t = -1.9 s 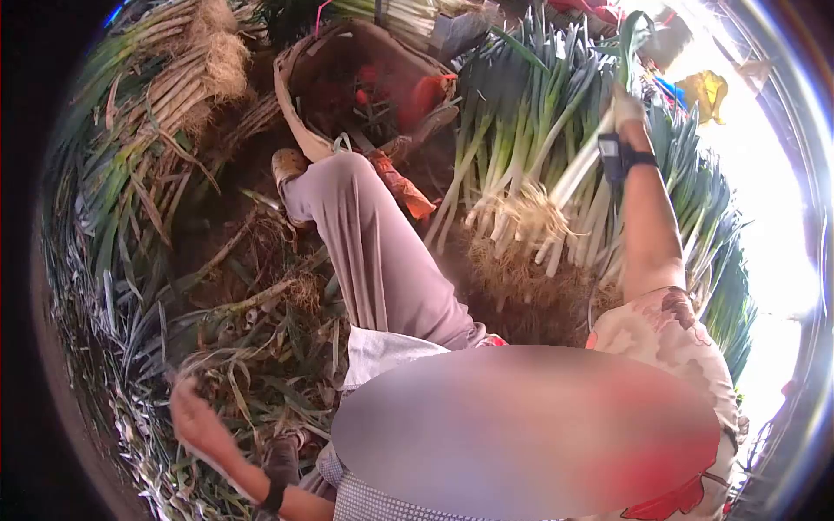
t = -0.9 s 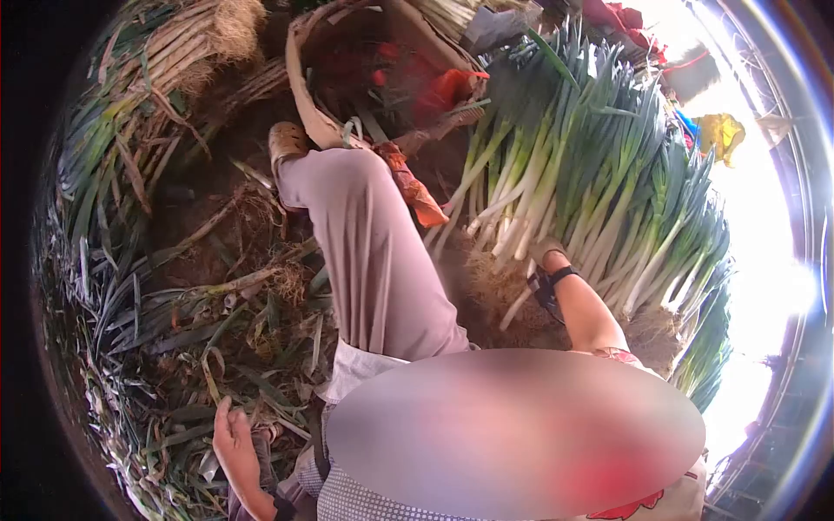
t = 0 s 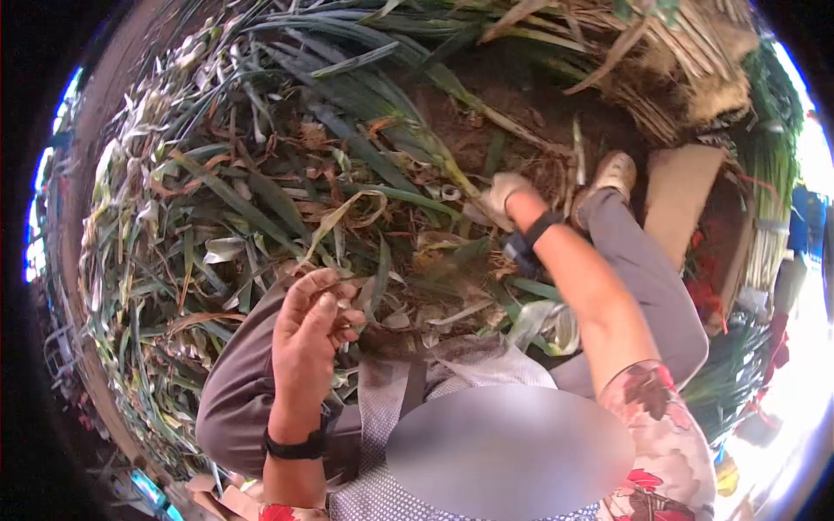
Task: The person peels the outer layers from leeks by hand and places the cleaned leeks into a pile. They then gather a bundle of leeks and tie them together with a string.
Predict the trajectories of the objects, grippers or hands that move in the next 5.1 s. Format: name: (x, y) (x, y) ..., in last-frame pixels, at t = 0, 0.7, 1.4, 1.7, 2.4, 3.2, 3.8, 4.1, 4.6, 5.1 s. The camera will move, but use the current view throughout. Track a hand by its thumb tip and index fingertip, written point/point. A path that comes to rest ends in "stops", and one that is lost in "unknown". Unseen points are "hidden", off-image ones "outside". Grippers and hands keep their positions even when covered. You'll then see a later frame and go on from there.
thick leek with roots: (440, 156) (309, 257) (285, 318) (302, 311) (302, 289) (310, 281) (300, 301) (310, 308) (288, 291) (286, 289)
left hand: (324, 298)/(330, 277) (315, 219)/(345, 224) (438, 300)/(440, 298) (283, 272)/(318, 256) (285, 250)/(308, 241) (312, 259)/(306, 249) (428, 299)/(422, 295) (487, 387)/(489, 372) (352, 267)/(357, 267) (313, 259)/(332, 266)
right hand: (486, 190)/(498, 189) (433, 340)/(424, 315) (432, 359)/(437, 324) (447, 350)/(440, 307) (433, 371)/(431, 323) (420, 343)/(426, 298) (422, 328)/(428, 288) (446, 316)/(443, 291) (409, 322)/(404, 320) (396, 331)/(394, 332)

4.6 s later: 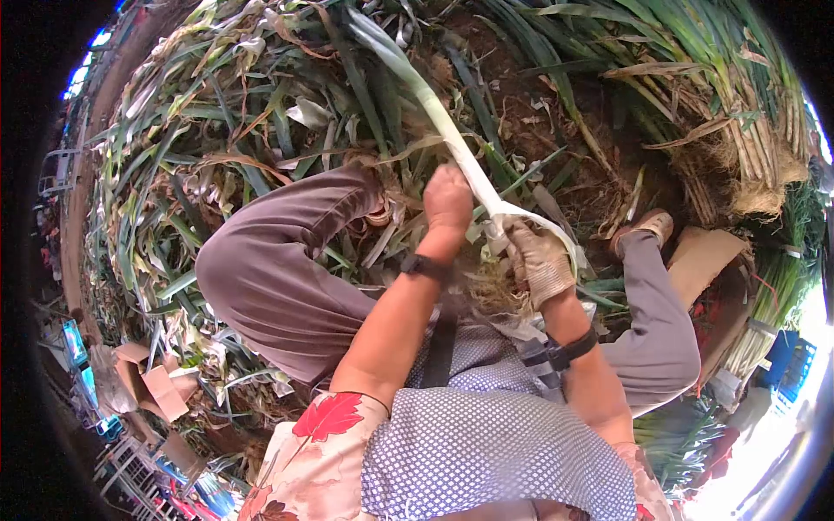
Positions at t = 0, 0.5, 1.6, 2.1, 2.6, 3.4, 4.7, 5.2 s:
thick leek with roots: (450, 133) (442, 134) (451, 147) (462, 153) (445, 131) (488, 141) (451, 153) (408, 162)
left hand: (459, 171)/(457, 176) (444, 140)/(447, 159) (468, 159)/(479, 172) (467, 142)/(477, 156) (436, 114)/(453, 122) (535, 311)/(524, 308) (460, 122)/(464, 136) (392, 146)/(431, 119)
right hand: (511, 224)/(502, 224) (500, 225)/(491, 229) (521, 203)/(508, 208) (605, 266)/(584, 285) (585, 295)/(605, 290) (561, 183)/(527, 199) (565, 370)/(556, 363) (580, 325)/(592, 296)

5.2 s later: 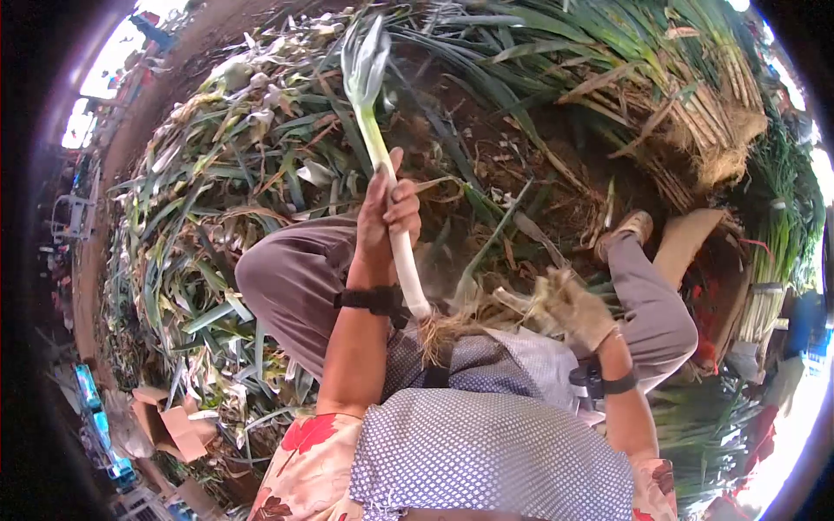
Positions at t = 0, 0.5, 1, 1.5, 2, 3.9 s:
thick leek with roots: (387, 182) (172, 312) outside hidden hidden hidden
leek with fanned leaves and roots: (537, 141) (537, 141) (537, 141) (537, 141) (537, 141) (439, 177)
left hand: (375, 172)/(399, 152) (175, 314)/(175, 297) outside (188, 383)/(191, 374) (382, 125)/(390, 118) (450, 208)/(469, 215)
right hand: (551, 299)/(562, 277) (514, 311)/(521, 286) (540, 289)/(525, 279) (531, 260)/(542, 258) (545, 214)/(556, 208) (502, 287)/(493, 277)

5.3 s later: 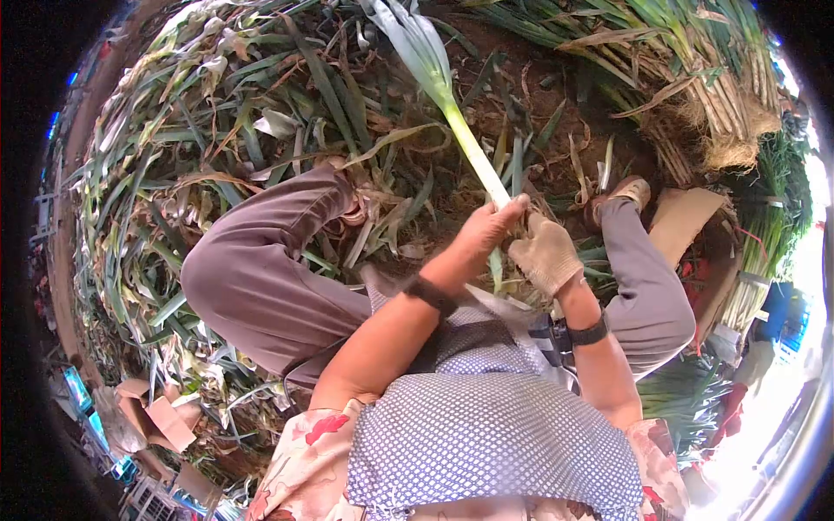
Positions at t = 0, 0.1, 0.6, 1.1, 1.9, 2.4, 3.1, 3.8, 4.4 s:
leek with fanned leaves and roots: (472, 150) (469, 149) (433, 165) (404, 157) (438, 151) (541, 187) (518, 183) (736, 475) (603, 473)
left hand: (520, 198)/(522, 209) (480, 171)/(500, 184) (387, 102)/(421, 105) (328, 97)/(350, 98) (446, 171)/(444, 194) (524, 265)/(513, 249) (470, 331)/(467, 320) (543, 295)/(542, 269) (629, 390)/(648, 318)
right hand: (517, 242)/(524, 225) (514, 245)/(524, 229) (508, 205)/(509, 174) (523, 300)/(511, 283) (462, 202)/(456, 216) (550, 209)/(534, 217) (470, 214)/(466, 206) (707, 493)/(717, 483) (586, 451)/(588, 448)

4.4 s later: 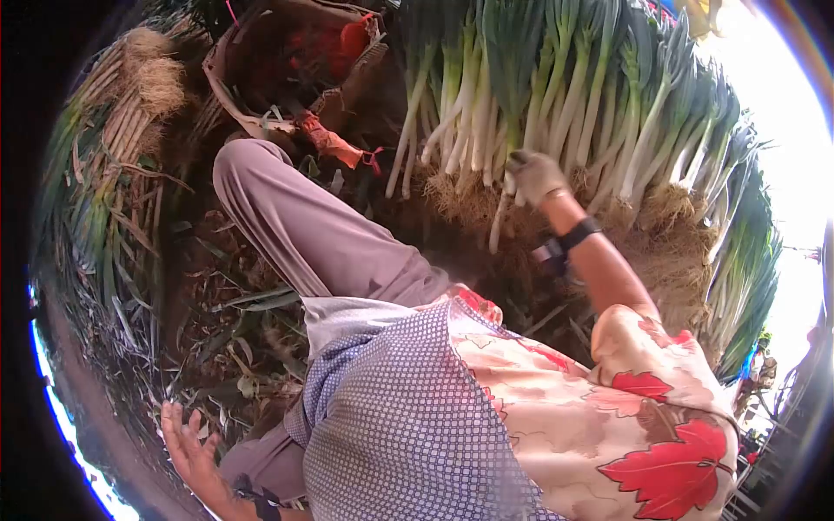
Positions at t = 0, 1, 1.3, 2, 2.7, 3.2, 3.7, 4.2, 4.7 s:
tied bundle of unpeeled leeks: (104, 156) (104, 156) (104, 156) (104, 156) (104, 156) (86, 229) (88, 226) (84, 220) (93, 203)
left hand: (182, 428)/(164, 406) (178, 454)/(180, 424) (181, 448)/(188, 429) (215, 465)/(202, 447) (131, 423)/(120, 395) (130, 372)/(135, 370) (172, 385)/(178, 383) (147, 358)/(154, 359) (76, 271)/(77, 276)
right hand: (517, 163)/(518, 154) (503, 139)/(519, 130) (499, 139)/(516, 132) (493, 135)/(505, 133) (314, 77)/(313, 69) (101, 161)/(108, 157) (94, 170)/(101, 171) (111, 187)/(117, 187) (108, 185)/(118, 185)

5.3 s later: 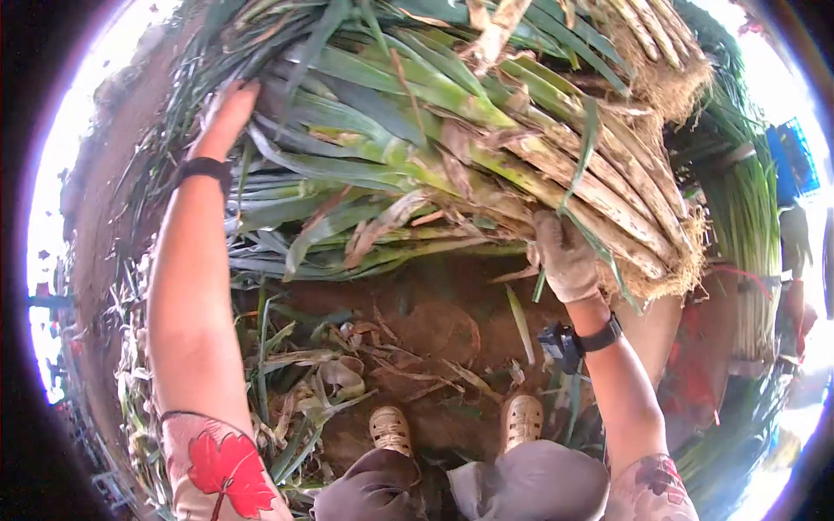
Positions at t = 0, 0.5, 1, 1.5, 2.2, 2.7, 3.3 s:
tied bundle of unpeeled leeks: (463, 150) (449, 137) (436, 152) (403, 389) (429, 425) stops
tied bundle of unpeeled leeks: (573, 16) (573, 16) (573, 16) (573, 16) (573, 16) (442, 334) (450, 282)
left hand: (256, 79)/(251, 84) (257, 79)/(254, 84) (236, 134)/(238, 142) (288, 442)/(295, 450) (228, 449)/(240, 415) (266, 362)/(267, 341) (270, 322)/(259, 319)
right hand: (540, 226)/(537, 219) (538, 228)/(539, 216) (560, 223)/(553, 235) (506, 419)/(512, 416) (592, 415)/(617, 380) (557, 423)/(569, 398) (651, 439)/(661, 429)

